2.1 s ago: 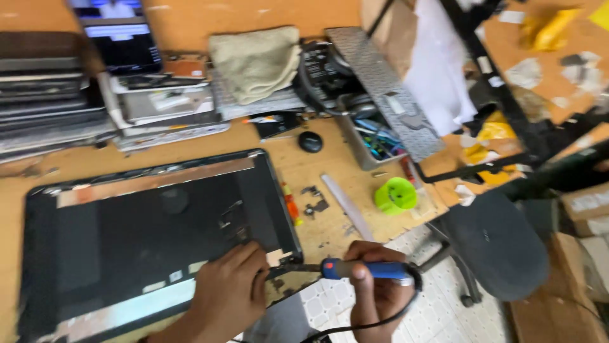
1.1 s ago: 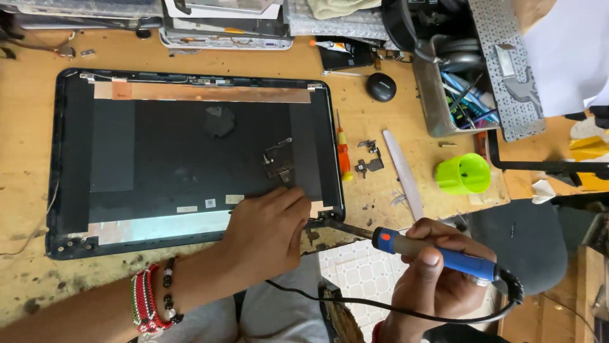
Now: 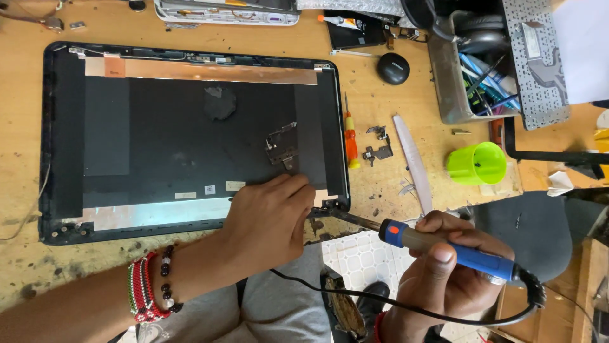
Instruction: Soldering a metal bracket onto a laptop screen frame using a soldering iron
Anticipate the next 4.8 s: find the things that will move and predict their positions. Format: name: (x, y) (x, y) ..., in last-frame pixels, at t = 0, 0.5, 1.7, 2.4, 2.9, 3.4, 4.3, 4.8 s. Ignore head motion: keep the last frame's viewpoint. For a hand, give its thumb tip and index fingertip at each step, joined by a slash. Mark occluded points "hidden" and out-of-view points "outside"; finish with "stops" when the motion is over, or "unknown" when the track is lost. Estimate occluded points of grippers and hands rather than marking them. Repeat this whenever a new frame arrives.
right hand: (446, 249)/(455, 240) (445, 250)/(457, 239) (440, 249)/(458, 242) (439, 250)/(457, 241) (439, 254)/(457, 244) (441, 253)/(456, 243) (436, 256)/(454, 245) (433, 257)/(454, 245)

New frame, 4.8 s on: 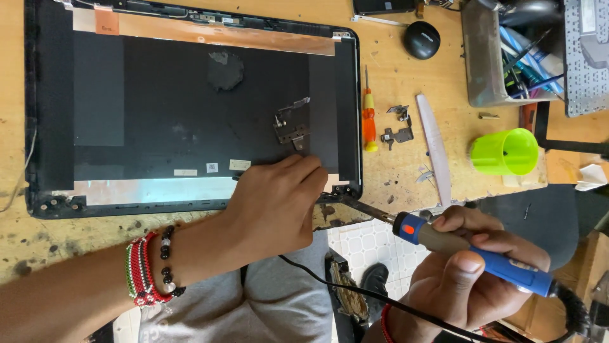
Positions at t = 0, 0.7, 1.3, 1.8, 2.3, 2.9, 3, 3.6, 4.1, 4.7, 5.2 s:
blue and grey soldering iron: (442, 241) (440, 242) (439, 243) (432, 244) (433, 243) (436, 242) (435, 242) (432, 242) (448, 246) (434, 241) (428, 247)
thin black tweezers: hidden hidden hidden (320, 188) (317, 189) (306, 170) stops
left hand: (300, 199)/(310, 197) (300, 198)/(308, 198) (299, 198)/(308, 199) (302, 196)/(311, 189) (303, 199)/(314, 183) (308, 177)/(298, 174) stops
right hand: (468, 259)/(486, 245) (464, 260)/(484, 246) (464, 259)/(484, 246) (457, 263)/(479, 252) (457, 264)/(483, 250) (458, 261)/(485, 248) (456, 263)/(485, 248) (451, 262)/(480, 248) (469, 271)/(497, 258) (456, 262)/(484, 250) (448, 265)/(473, 256)

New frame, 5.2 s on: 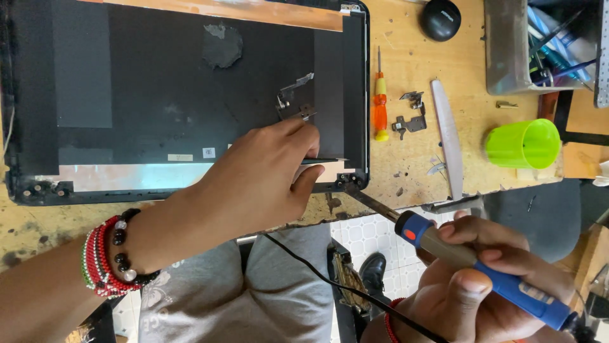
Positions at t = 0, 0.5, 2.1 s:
blue and grey soldering iron: (447, 251) (511, 269) hidden
metal hinge bracket with long arm: (295, 101) (301, 117) (380, 147)
thin black tweezers: (314, 160) (295, 117) (268, 175)
left hand: (316, 171)/(308, 162) (303, 140)/(290, 110) (361, 195)/(350, 197)
right hand: (472, 274)/(497, 262) (534, 322)/(565, 294) unknown

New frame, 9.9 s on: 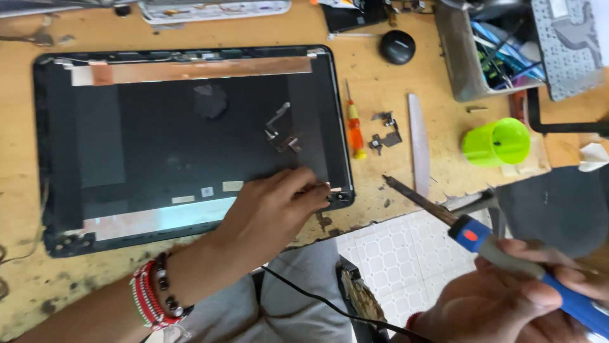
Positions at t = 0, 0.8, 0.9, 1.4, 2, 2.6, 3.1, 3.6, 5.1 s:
blue and grey soldering iron: (500, 253) (461, 234) (458, 232) (455, 230) (453, 230) (448, 231) (448, 232) (443, 232) (441, 234)
left hand: (320, 200)/(326, 194) (313, 201)/(323, 195) (312, 200)/(323, 196) (313, 201)/(322, 197) (303, 200)/(321, 197) stops
right hand: (544, 292)/(561, 269) (489, 246)/(508, 238) (485, 241)/(502, 234) (481, 236)/(501, 231) (478, 234)/(500, 234) (473, 241)/(499, 236) (477, 244)/(497, 239) (468, 247)/(490, 240) (466, 247)/(487, 238)

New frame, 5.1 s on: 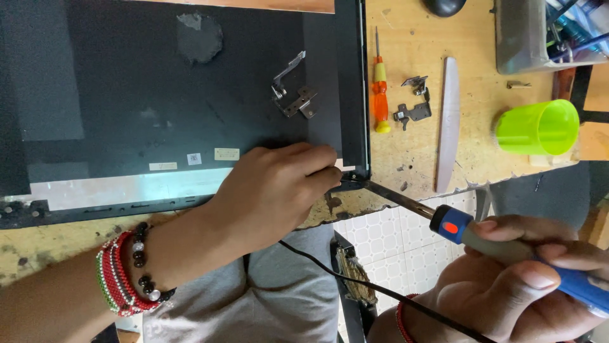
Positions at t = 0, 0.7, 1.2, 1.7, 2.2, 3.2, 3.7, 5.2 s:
blue and grey soldering iron: (495, 245) (496, 248) (501, 253) (506, 258) (508, 262) (520, 253) (519, 250) (508, 243)
left hand: (310, 179)/(337, 177) (319, 183)/(341, 185) (328, 184)/(344, 182) (326, 185)/(345, 181) (326, 184)/(344, 183) (319, 181)/(348, 180) stops
right hand: (543, 274)/(551, 255) (534, 254)/(544, 248) (540, 254)/(541, 247) (548, 267)/(547, 253) (558, 277)/(552, 260) (574, 284)/(571, 259) (567, 281)/(573, 255) (548, 263)/(564, 251)

